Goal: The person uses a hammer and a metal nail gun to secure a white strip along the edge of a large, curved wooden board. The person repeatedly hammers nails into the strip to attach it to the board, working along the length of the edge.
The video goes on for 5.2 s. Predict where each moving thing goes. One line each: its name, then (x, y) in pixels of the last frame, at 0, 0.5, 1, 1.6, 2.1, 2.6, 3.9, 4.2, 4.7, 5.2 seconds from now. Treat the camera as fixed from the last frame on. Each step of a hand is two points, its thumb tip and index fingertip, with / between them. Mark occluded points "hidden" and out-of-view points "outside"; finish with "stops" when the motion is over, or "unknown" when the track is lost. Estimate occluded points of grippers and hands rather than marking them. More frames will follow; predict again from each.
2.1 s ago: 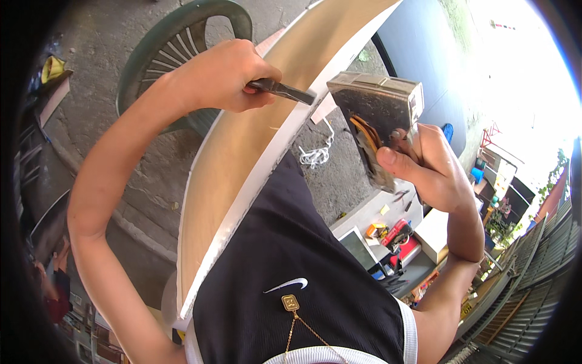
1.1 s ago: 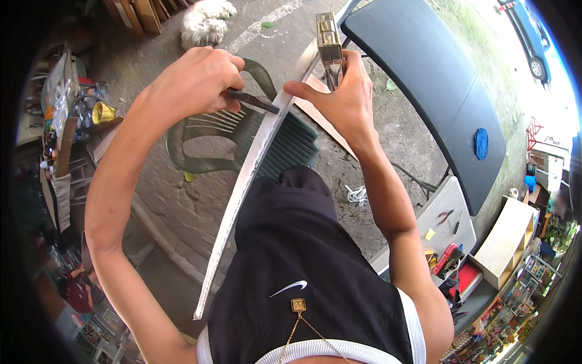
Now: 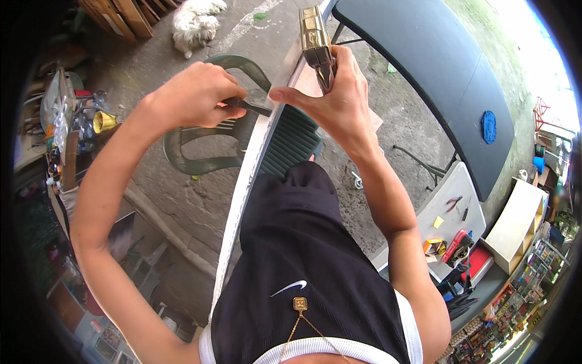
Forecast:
large wooden board with dark painted canvas: (262, 136) (259, 132) (262, 136) (269, 139) (268, 152) (267, 150) (262, 132) stops
metal staple gun: (316, 47) (312, 46) (319, 50) (347, 115) (342, 138) (343, 132) (339, 41) (333, 41) (325, 42) (322, 43)
dark metal pliers: (247, 106) (251, 107) (255, 109) (270, 117) (285, 117) (284, 115) (266, 111) (257, 108) (241, 106) (246, 96)
left hand: (237, 113)/(229, 104) (247, 88)/(204, 96) (258, 87)/(211, 98) (267, 90)/(242, 111) (276, 92)/(256, 109) (278, 91)/(261, 107) (267, 94)/(226, 100) (264, 94)/(215, 91) (222, 117)/(217, 98) (228, 102)/(219, 88)
right hand: (273, 97)/(323, 55) (271, 95)/(319, 55) (273, 98)/(322, 57) (336, 162)/(358, 129) (339, 183)/(358, 138) (336, 181)/(360, 145) (290, 87)/(336, 53) (286, 86)/(332, 51) (281, 87)/(328, 53) (280, 86)/(325, 54)

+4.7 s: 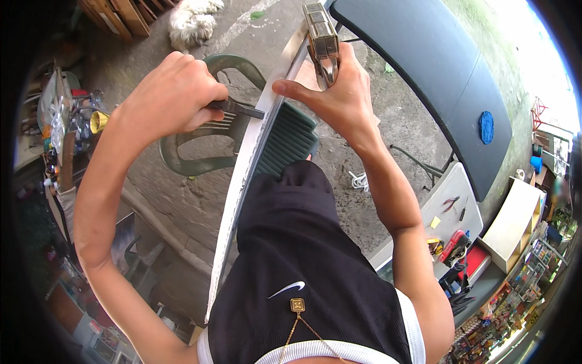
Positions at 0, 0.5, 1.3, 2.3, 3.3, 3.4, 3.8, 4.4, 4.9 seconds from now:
large wooden board with dark painted canvas: (258, 132) (259, 132) (261, 132) (264, 146) (266, 147) (266, 148) (265, 147) (266, 147) (278, 89)
metal staple gun: (321, 43) (318, 44) (340, 52) (333, 120) (334, 115) (335, 114) (334, 111) (331, 111) (310, 105)
dark metal pliers: (236, 108) (241, 98) (248, 105) (280, 111) (286, 107) (286, 106) (285, 105) (285, 105) (256, 102)
left hand: (217, 119)/(212, 101) (223, 105)/(213, 91) (228, 107)/(230, 95) (259, 117)/(255, 104) (259, 113)/(256, 103) (259, 113)/(257, 103) (259, 111)/(256, 102) (260, 112)/(260, 103) (251, 113)/(247, 102)
right hand: (276, 89)/(324, 54) (275, 88)/(322, 55) (297, 103)/(336, 67) (331, 155)/(354, 132) (333, 151)/(364, 143) (333, 152)/(367, 144) (326, 157)/(369, 144) (320, 143)/(353, 134) (303, 138)/(322, 115)

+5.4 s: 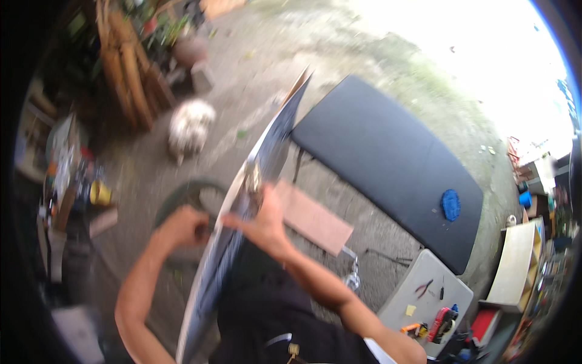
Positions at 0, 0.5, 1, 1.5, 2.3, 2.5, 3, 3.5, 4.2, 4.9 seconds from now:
large wooden board with dark painted canvas: (232, 223) (226, 238) (219, 231) (220, 232) (230, 244) (230, 243) (230, 246) (231, 249) (227, 242) (222, 233)
metal staple gun: (254, 184) (261, 180) (260, 182) (265, 194) (262, 253) (264, 253) (264, 249) (270, 254) (263, 223) (254, 223)
dark metal pliers: (206, 228) (208, 214) (207, 217) (213, 223) (232, 234) (235, 234) (239, 234) (241, 235) (228, 228) (224, 221)
left hand: (209, 240)/(202, 230) (203, 226)/(192, 212) (201, 223)/(189, 211) (197, 223)/(195, 213) (223, 235)/(217, 226) (226, 236)/(220, 227) (231, 237)/(225, 228) (231, 238)/(228, 229) (213, 233)/(211, 223) (203, 217)/(200, 209)
right hand: (227, 217)/(255, 187) (228, 212)/(257, 185) (224, 214)/(255, 189) (241, 215)/(262, 198) (255, 276)/(266, 255) (257, 276)/(267, 254) (258, 272)/(266, 249) (271, 270)/(274, 250) (260, 250)/(273, 241) (255, 249)/(278, 240)

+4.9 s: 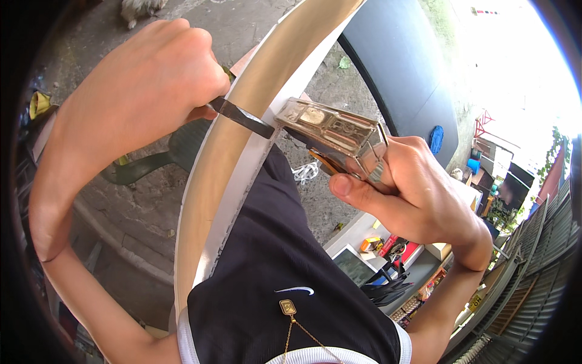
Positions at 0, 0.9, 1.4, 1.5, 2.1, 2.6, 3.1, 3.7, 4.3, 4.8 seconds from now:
large wooden board with dark painted canvas: (236, 141) (250, 156) (249, 156) (248, 156) (247, 157) (247, 158) (245, 150) (242, 123) (226, 157) (192, 187)
metal staple gun: (335, 139) (352, 172) (354, 166) (355, 164) (354, 161) (360, 161) (353, 156) (329, 165) (353, 47) (345, 32)
dark metal pliers: (240, 116) (265, 125) (266, 123) (268, 122) (268, 122) (270, 122) (252, 121) (188, 110) (199, 124) (127, 320)
left hand: (191, 107)/(191, 94) (253, 120)/(232, 114) (253, 119)/(233, 113) (251, 119)/(232, 111) (245, 124)/(232, 112) (244, 124)/(232, 113) (240, 128)/(239, 114) (197, 124)/(187, 109) (203, 142)/(189, 134) (153, 320)/(143, 318)
right hand: (336, 191)/(398, 190) (353, 217)/(366, 186) (353, 212)/(369, 173) (353, 211)/(370, 172) (351, 208)/(373, 171) (355, 214)/(376, 172) (356, 199)/(371, 186) (323, 163)/(324, 162) (281, 62)/(344, 33) (286, 28)/(347, 13)

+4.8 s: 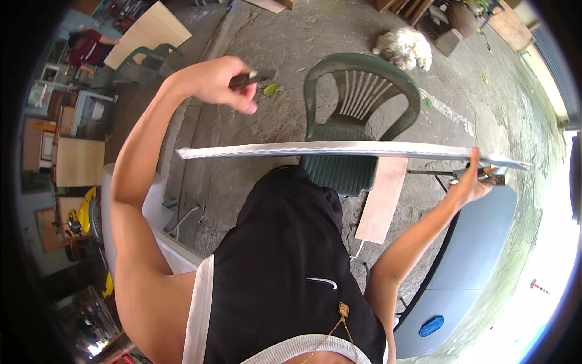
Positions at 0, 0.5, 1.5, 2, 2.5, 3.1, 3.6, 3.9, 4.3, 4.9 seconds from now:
large wooden board with dark painted canvas: (341, 149) (314, 134) (384, 146) (397, 140) (395, 126) (371, 123) (332, 135) (301, 135) (287, 127) (302, 128)
metal staple gun: (484, 176) (492, 159) (474, 131) (441, 183) (339, 264) (324, 254) (294, 250) (278, 250) (262, 249) (259, 243)
dark metal pliers: (247, 79) (191, 114) (209, 80) (338, 62) (341, 37) (343, 35) (397, 86) hidden hidden hidden
left hand: (252, 113)/(244, 102) (197, 134)/(204, 125) (229, 89)/(224, 64) (335, 88)/(337, 68) (336, 65)/(336, 48) (344, 59)/(347, 45) (374, 102)/(375, 94) (386, 124)/(389, 109) (395, 121)/(396, 109) (378, 111)/(387, 92)
right hand: (473, 149)/(489, 172) (481, 132)/(487, 145) (460, 106)/(468, 131) (434, 173)/(434, 179) (340, 258)/(336, 265) (322, 247)/(314, 254) (293, 241)/(286, 248) (254, 239)/(252, 243) (252, 242)/(251, 246) (252, 238)/(251, 242)

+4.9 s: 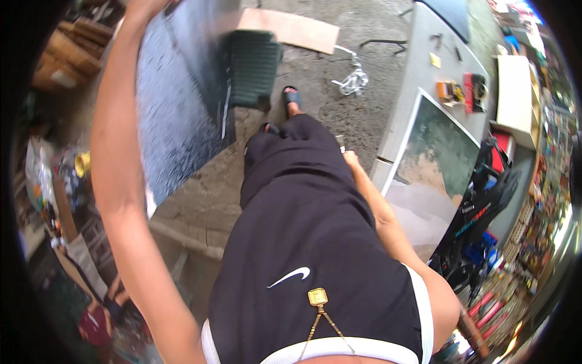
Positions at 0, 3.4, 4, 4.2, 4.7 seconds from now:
large wooden board with dark painted canvas: (189, 77) outside outside outside (188, 5)
metal staple gun: (341, 145) hidden outside (353, 4) (367, 41)
dark metal pliers: hidden outside (168, 59) (181, 40) (112, 59)
left hand: outside outside/(179, 1) (197, 58)/(173, 62) (203, 44)/(174, 48) (129, 68)/(115, 64)

